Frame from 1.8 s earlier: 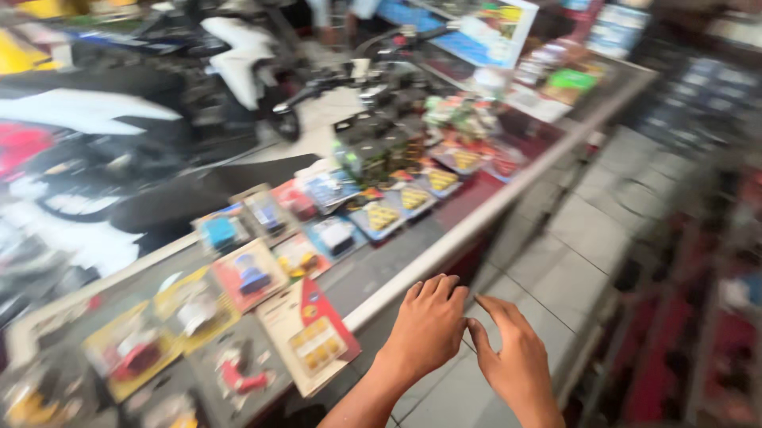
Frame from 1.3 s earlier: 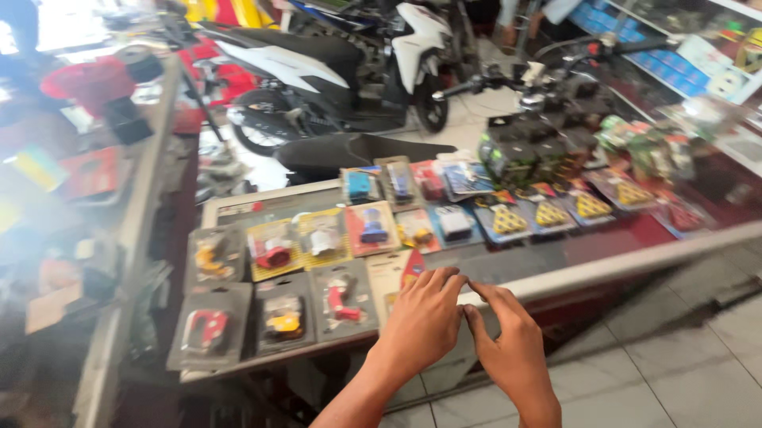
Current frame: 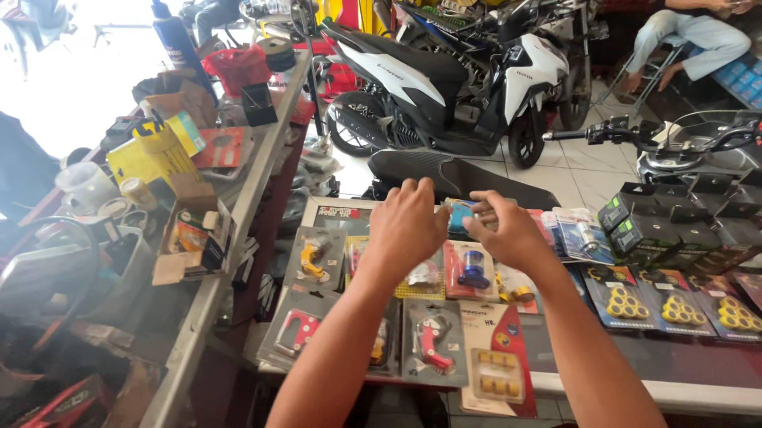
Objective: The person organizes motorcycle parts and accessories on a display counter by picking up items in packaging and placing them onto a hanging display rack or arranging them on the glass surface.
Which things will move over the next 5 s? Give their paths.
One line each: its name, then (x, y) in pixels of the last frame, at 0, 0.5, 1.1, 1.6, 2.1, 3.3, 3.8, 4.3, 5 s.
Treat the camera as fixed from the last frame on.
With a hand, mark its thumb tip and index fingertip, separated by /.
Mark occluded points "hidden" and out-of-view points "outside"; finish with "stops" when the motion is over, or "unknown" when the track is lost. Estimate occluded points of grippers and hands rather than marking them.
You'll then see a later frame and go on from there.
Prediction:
blue part in blister pack with blue-orange header: (458, 218) (466, 216) (464, 213) (480, 184) (562, 221) outside hidden hidden hidden
left hand: (447, 210)/(427, 196) (463, 210)/(450, 199) (460, 216)/(448, 221) (484, 193)/(460, 185) (551, 232)/(537, 202) outside unknown
right hand: (466, 222)/(474, 195) (468, 220)/(479, 202) (465, 221)/(468, 212) (484, 207)/(486, 188) (590, 208)/(597, 198) outside unknown

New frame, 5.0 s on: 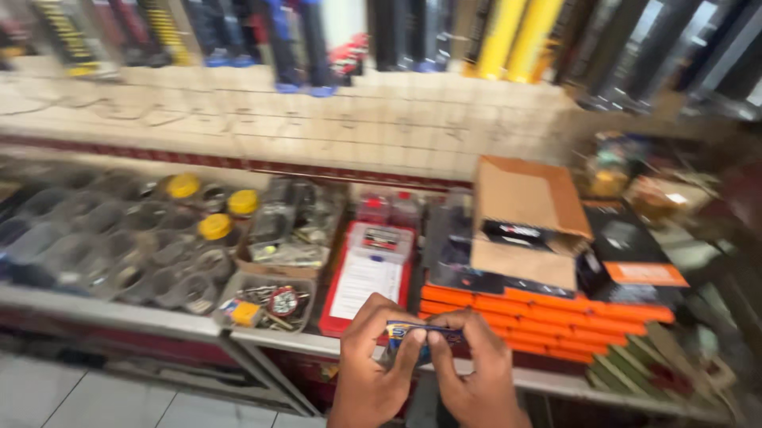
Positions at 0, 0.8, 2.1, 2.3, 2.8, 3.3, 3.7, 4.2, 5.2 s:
blue part in blister pack with blue-orange header: (411, 339) (647, 151) (572, 167) (568, 168) (562, 172) (562, 172) (567, 168) (558, 176) (556, 162)
left hand: (424, 330)/(416, 327) (729, 140)/(728, 135) (556, 197)/(533, 162) (552, 185)/(531, 163) (592, 157)/(585, 148) (587, 154)/(589, 147) (592, 145)/(596, 137) (585, 150)/(581, 144) (542, 151)/(547, 127)
right hand: (436, 331)/(441, 322) (731, 147)/(737, 138) (624, 152)/(629, 147) (620, 151)/(627, 146) (610, 156)/(614, 153) (612, 152)/(610, 146) (613, 146)/(615, 139) (595, 153)/(597, 148) (595, 171)/(593, 148)

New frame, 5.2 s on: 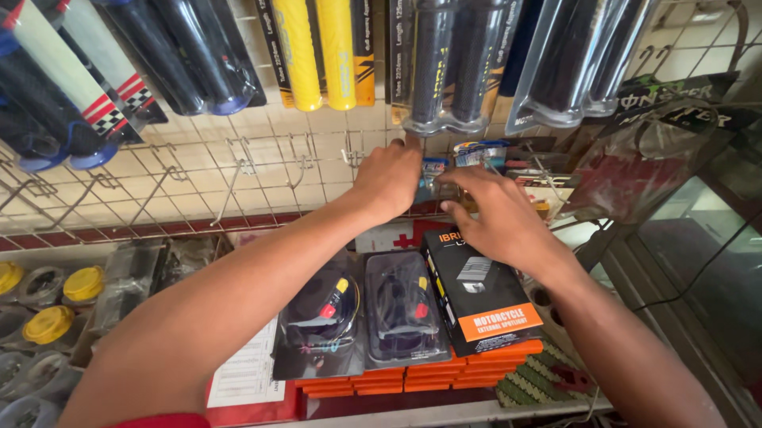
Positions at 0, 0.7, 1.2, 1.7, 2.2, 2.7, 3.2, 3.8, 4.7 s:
blue part in blister pack with blue-orange header: (431, 180) (432, 166) (426, 166) (411, 168) stops
small brown cardboard box: hidden hidden hidden (301, 249) (301, 249) (304, 247) (214, 290) (200, 356) (230, 357)
left hand: (406, 175)/(407, 147) (409, 151)/(414, 149) (400, 188)/(393, 157) (239, 240)/(256, 214) (272, 276)/(271, 221) (278, 267)/(279, 234) (220, 333)/(208, 298) (221, 405)/(202, 380) (237, 412)/(215, 362)
right hand: (447, 204)/(442, 177) (442, 204)/(447, 189) (428, 200)/(430, 189) (396, 217)/(402, 206) (384, 238)/(389, 218) (389, 245)/(401, 221) (356, 285)/(350, 238) outside/(243, 375) (250, 415)/(240, 378)

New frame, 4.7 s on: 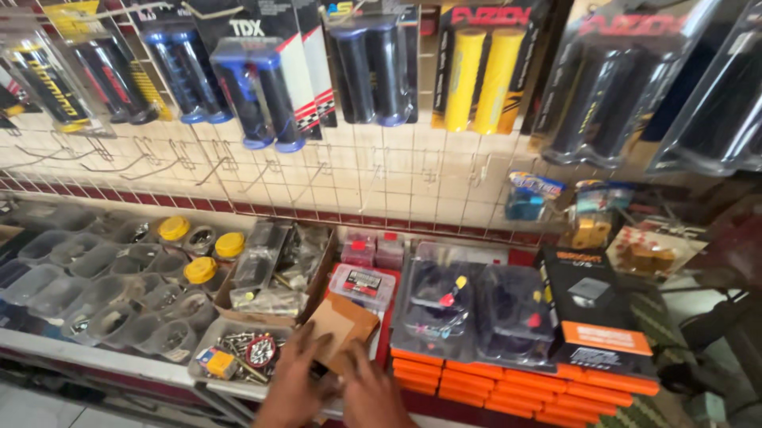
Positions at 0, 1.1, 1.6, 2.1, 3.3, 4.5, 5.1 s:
small brown cardboard box: (339, 331) (295, 420) stops
left hand: (336, 381)/(327, 332) (266, 418)/(249, 379) outside outside unknown
right hand: (344, 388)/(342, 353) outside/(270, 389) outside outside unknown

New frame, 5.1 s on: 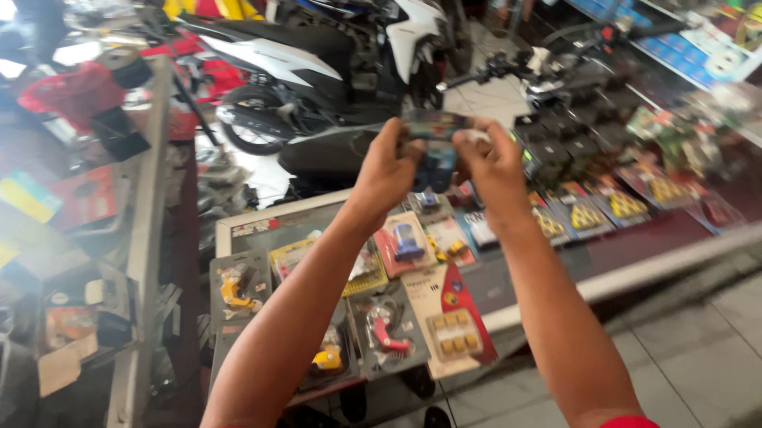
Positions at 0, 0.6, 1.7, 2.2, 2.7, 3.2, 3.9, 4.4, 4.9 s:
teal parts in blister pack with striped card: (435, 152) (696, 323) outside hidden hidden hidden hidden hidden hidden
left hand: (422, 144)/(416, 144) (725, 297)/(706, 284) outside unknown
right hand: (458, 140)/(459, 132) (738, 304)/(739, 325) outside unknown

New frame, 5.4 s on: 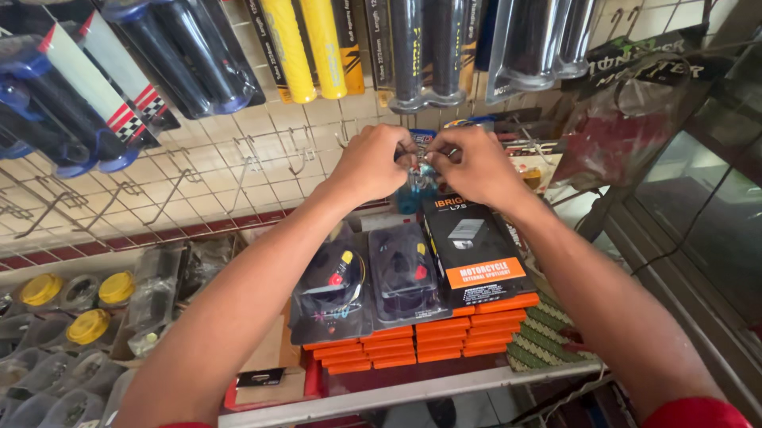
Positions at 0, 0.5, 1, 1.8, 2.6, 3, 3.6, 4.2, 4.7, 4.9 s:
teal parts in blister pack with striped card: (419, 181) (416, 167) (415, 168) (413, 164) (413, 164) hidden hidden hidden hidden hidden
left hand: (410, 161)/(411, 153) (399, 162)/(399, 145) (395, 151)/(399, 144) (393, 209)/(391, 172) outside/(149, 424) outside outside outside unknown
right hand: (434, 161)/(433, 160) (435, 166)/(428, 146) (433, 167)/(428, 155) (457, 202)/(448, 170) outside/(211, 399) outside outside outside unknown

